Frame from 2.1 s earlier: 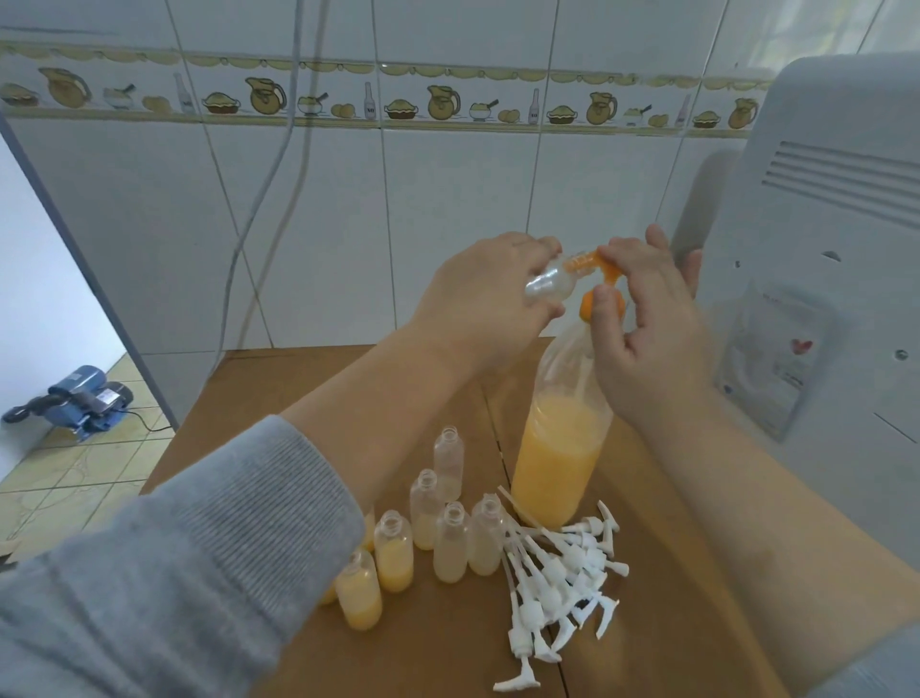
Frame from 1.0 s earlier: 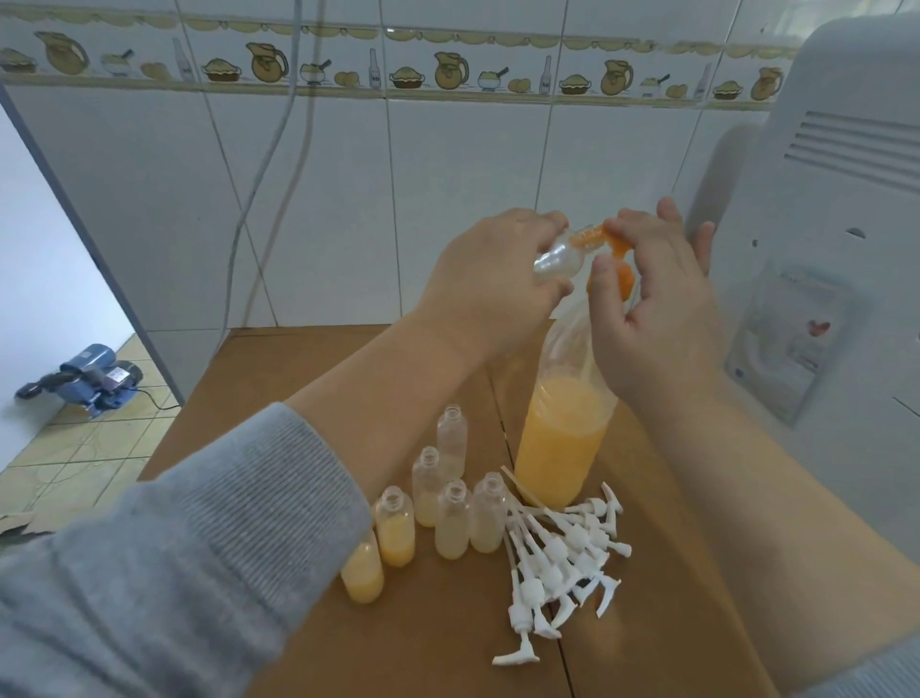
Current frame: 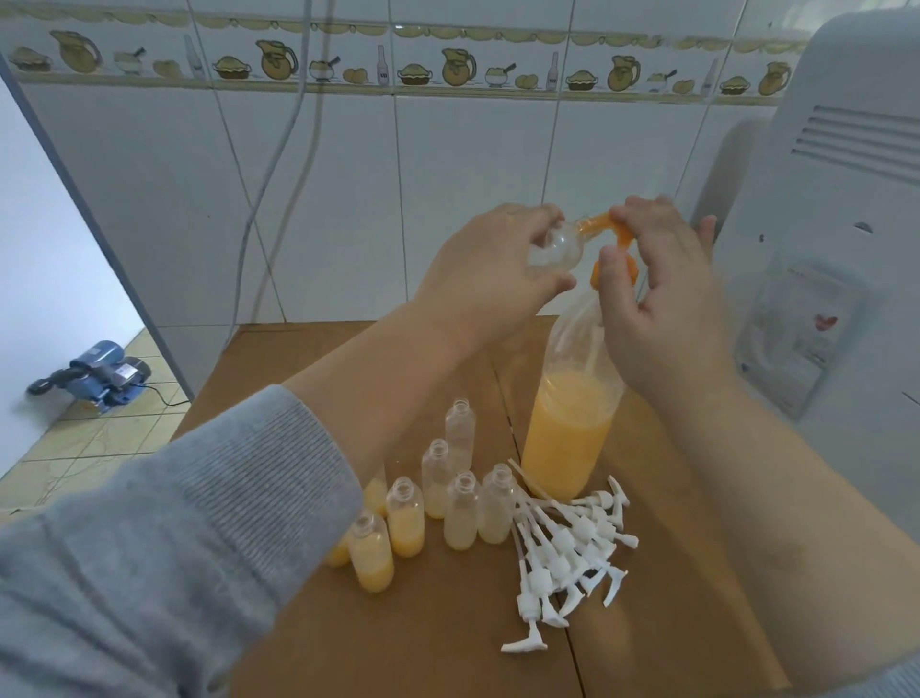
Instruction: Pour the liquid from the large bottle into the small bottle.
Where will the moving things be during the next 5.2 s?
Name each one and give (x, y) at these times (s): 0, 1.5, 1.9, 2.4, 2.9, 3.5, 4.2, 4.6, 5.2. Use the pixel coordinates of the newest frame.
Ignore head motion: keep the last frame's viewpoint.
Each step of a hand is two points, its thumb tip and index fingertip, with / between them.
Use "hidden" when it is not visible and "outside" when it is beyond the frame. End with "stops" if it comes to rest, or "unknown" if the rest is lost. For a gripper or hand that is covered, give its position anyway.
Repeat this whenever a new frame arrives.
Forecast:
small clear plastic bottle: (552, 250) hidden (412, 456) stops
small clear plastic bottle: (437, 479) (435, 472) (430, 426) (495, 272) (552, 239) (550, 249) (545, 262) stops
left hand: (575, 269)/(565, 221) (437, 476)/(447, 441) (443, 425)/(430, 401) (520, 293)/(499, 273) (574, 260)/(559, 212) (572, 263)/(562, 226) (568, 276)/(559, 243) (575, 274)/(565, 228) (569, 277)/(559, 235)
right hand: (614, 241)/(612, 207) (608, 249)/(612, 196) (610, 245)/(613, 198) (618, 229)/(607, 197) (614, 239)/(608, 206) (623, 236)/(609, 212) (607, 249)/(597, 224) (629, 252)/(606, 229) (614, 254)/(600, 227)

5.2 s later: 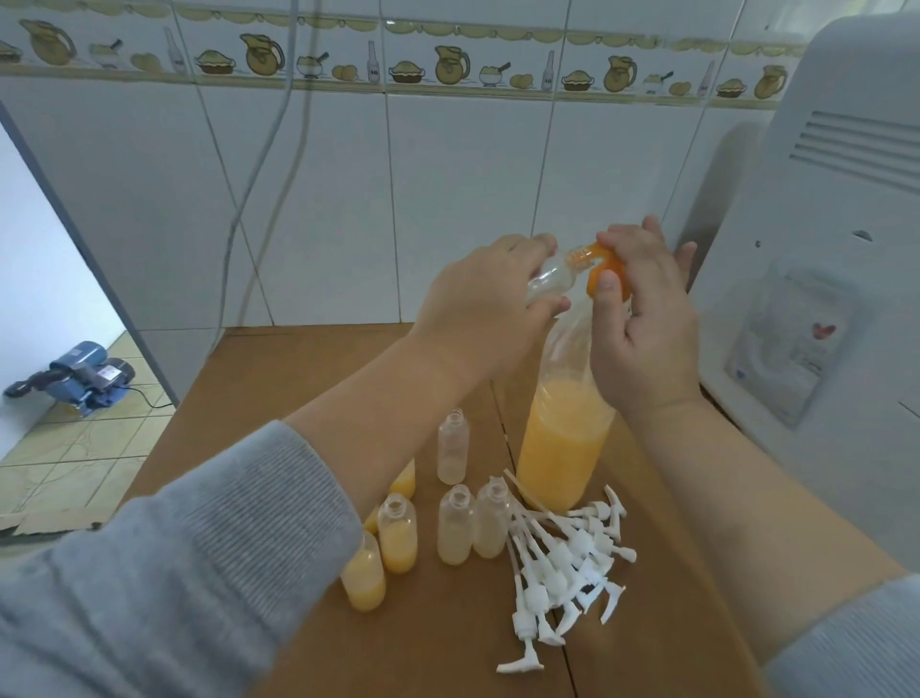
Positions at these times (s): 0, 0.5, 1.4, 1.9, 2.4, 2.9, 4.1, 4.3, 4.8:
small clear plastic bottle: (546, 281) (548, 279) (556, 276) (558, 277) (552, 273) (553, 270) (549, 280) (552, 261) (553, 265)
left hand: (568, 289)/(558, 244) (574, 288)/(560, 250) (574, 288)/(566, 245) (577, 287)/(570, 246) (575, 286)/(570, 242) (578, 283)/(569, 239) (575, 296)/(564, 255) (579, 275)/(565, 237) (580, 279)/(569, 227)
right hand: (616, 266)/(600, 237) (617, 265)/(606, 236) (632, 255)/(613, 231) (635, 254)/(618, 228) (626, 251)/(614, 226) (619, 252)/(611, 223) (613, 268)/(605, 234) (623, 240)/(608, 218) (622, 256)/(607, 222)

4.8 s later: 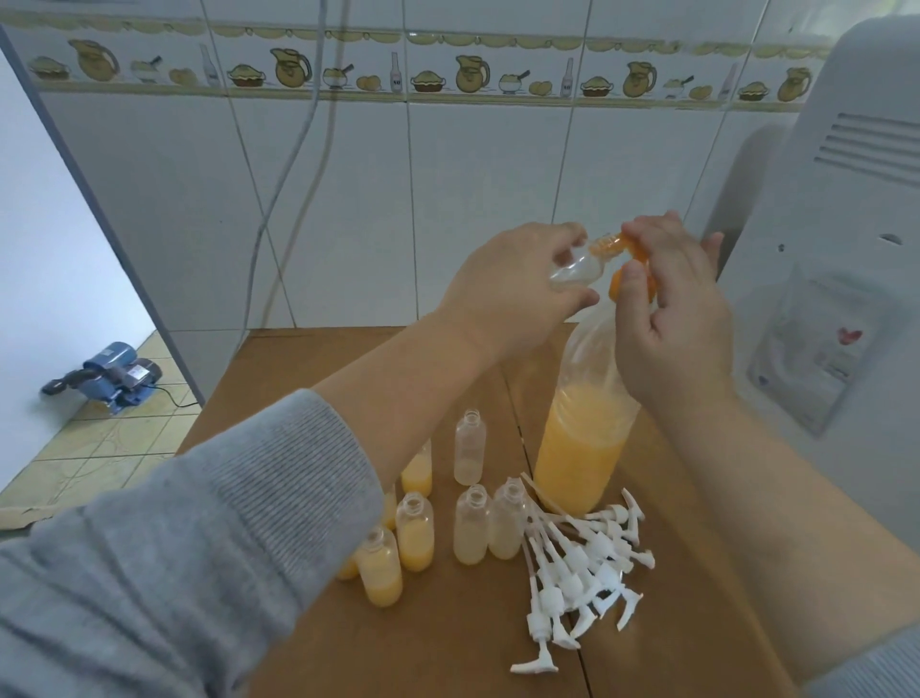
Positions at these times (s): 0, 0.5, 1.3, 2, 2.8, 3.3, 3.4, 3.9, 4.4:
small clear plastic bottle: (572, 268) (443, 404) (441, 496) stops
small clear plastic bottle: (471, 525) (471, 525) (471, 525) (476, 527) (444, 333) (541, 281) (548, 271) (566, 267) (575, 261)
left hand: (599, 281)/(588, 231) (474, 390)/(462, 373) (448, 474)/(450, 451) (494, 515)/(483, 463) (453, 290)/(445, 273) (556, 299)/(548, 251) (566, 291)/(558, 240) (581, 285)/(580, 232) (592, 277)/(588, 221)
right hand: (641, 258)/(626, 225) (636, 241)/(626, 208) (641, 243)/(628, 209) (643, 245)/(627, 211) (637, 248)/(626, 209) (632, 249)/(624, 211) (631, 245)/(624, 210) (628, 258)/(627, 226) (654, 236)/(643, 206)

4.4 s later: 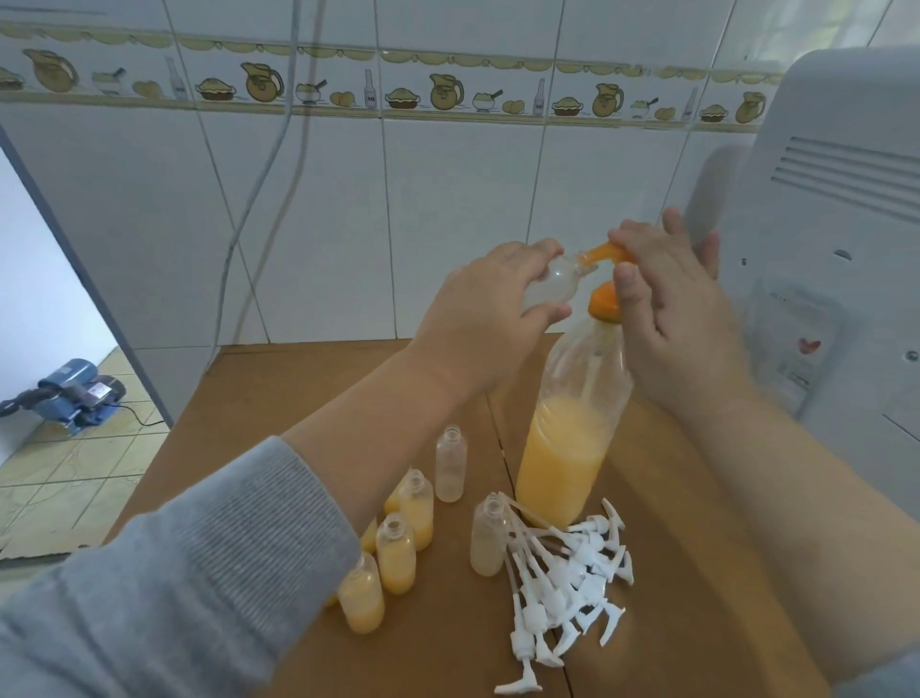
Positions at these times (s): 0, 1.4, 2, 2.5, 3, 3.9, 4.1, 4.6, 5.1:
small clear plastic bottle: (551, 284) (544, 301) (548, 297) (550, 303) (557, 306) (560, 298) (554, 307) (561, 303) (556, 293)
left hand: (567, 296)/(563, 242) (562, 316)/(554, 264) (567, 308)/(557, 255) (572, 313)/(560, 268) (578, 315)/(566, 273) (583, 305)/(575, 256) (576, 322)/(565, 274) (580, 318)/(568, 262) (577, 305)/(566, 250)
right hand: (626, 258)/(615, 227) (598, 285)/(592, 255) (611, 281)/(595, 252) (608, 290)/(595, 257) (616, 289)/(600, 263) (638, 274)/(612, 249) (622, 288)/(599, 263) (627, 289)/(607, 259) (627, 274)/(603, 251)

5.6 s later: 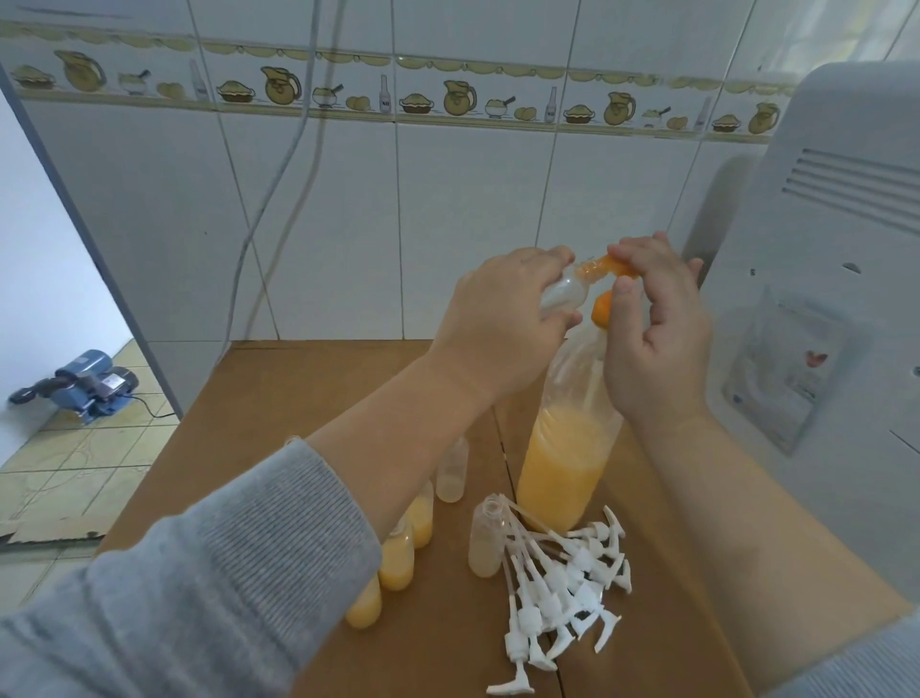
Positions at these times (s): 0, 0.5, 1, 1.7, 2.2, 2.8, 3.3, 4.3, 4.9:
small clear plastic bottle: (561, 294) (553, 294) (554, 295) (560, 290) (560, 288) (562, 293) (559, 289) (423, 418) (443, 567)
left hand: (583, 307)/(574, 251) (571, 307)/(564, 251) (573, 309)/(565, 261) (580, 303)/(574, 252) (579, 304)/(574, 251) (584, 305)/(577, 256) (581, 301)/(573, 255) (466, 404)/(446, 353) (478, 578)/(474, 512)
right hand: (633, 273)/(610, 251) (630, 268)/(600, 252) (621, 274)/(599, 255) (625, 276)/(610, 251) (624, 278)/(612, 251) (621, 283)/(609, 254) (620, 275)/(604, 252) (606, 274)/(605, 237) (601, 283)/(606, 239)

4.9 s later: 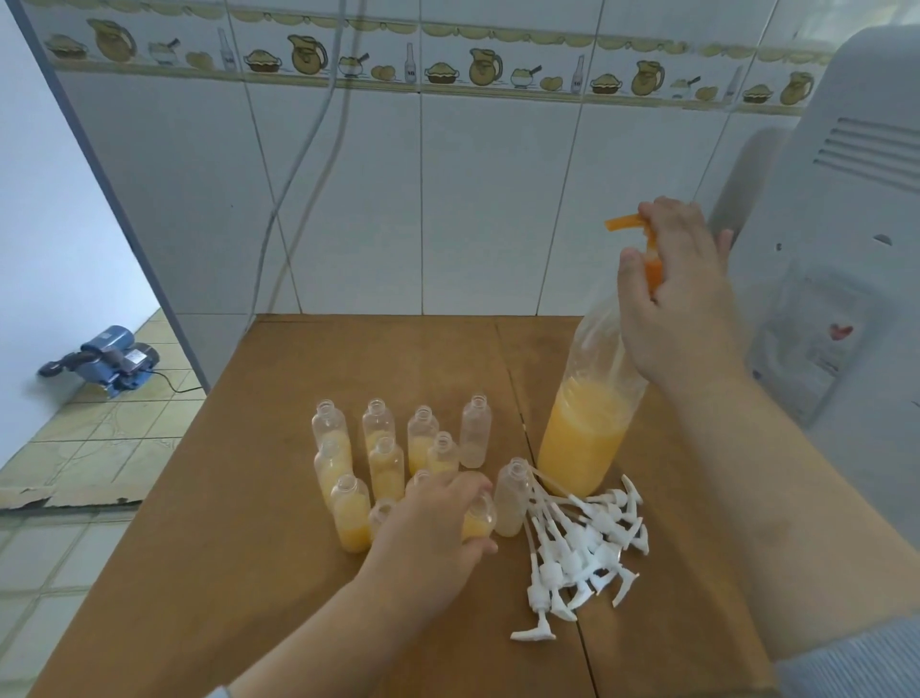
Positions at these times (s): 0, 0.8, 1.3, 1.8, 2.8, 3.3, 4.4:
small clear plastic bottle: (476, 517) hidden hidden hidden (462, 530) stops
small clear plastic bottle: (510, 499) (510, 499) hidden hidden (578, 256) (583, 265) (586, 268)
left hand: (508, 528)/(503, 469) (477, 518)/(493, 463) (527, 467)/(510, 441) (516, 465)/(517, 459) (593, 266)/(586, 230) (597, 273)/(589, 245) (607, 271)/(586, 244)
right hand: (635, 246)/(640, 204) (639, 242)/(641, 202) (640, 241)/(640, 200) (646, 242)/(641, 203) (645, 241)/(638, 209) (645, 251)/(634, 226) (628, 256)/(630, 227)

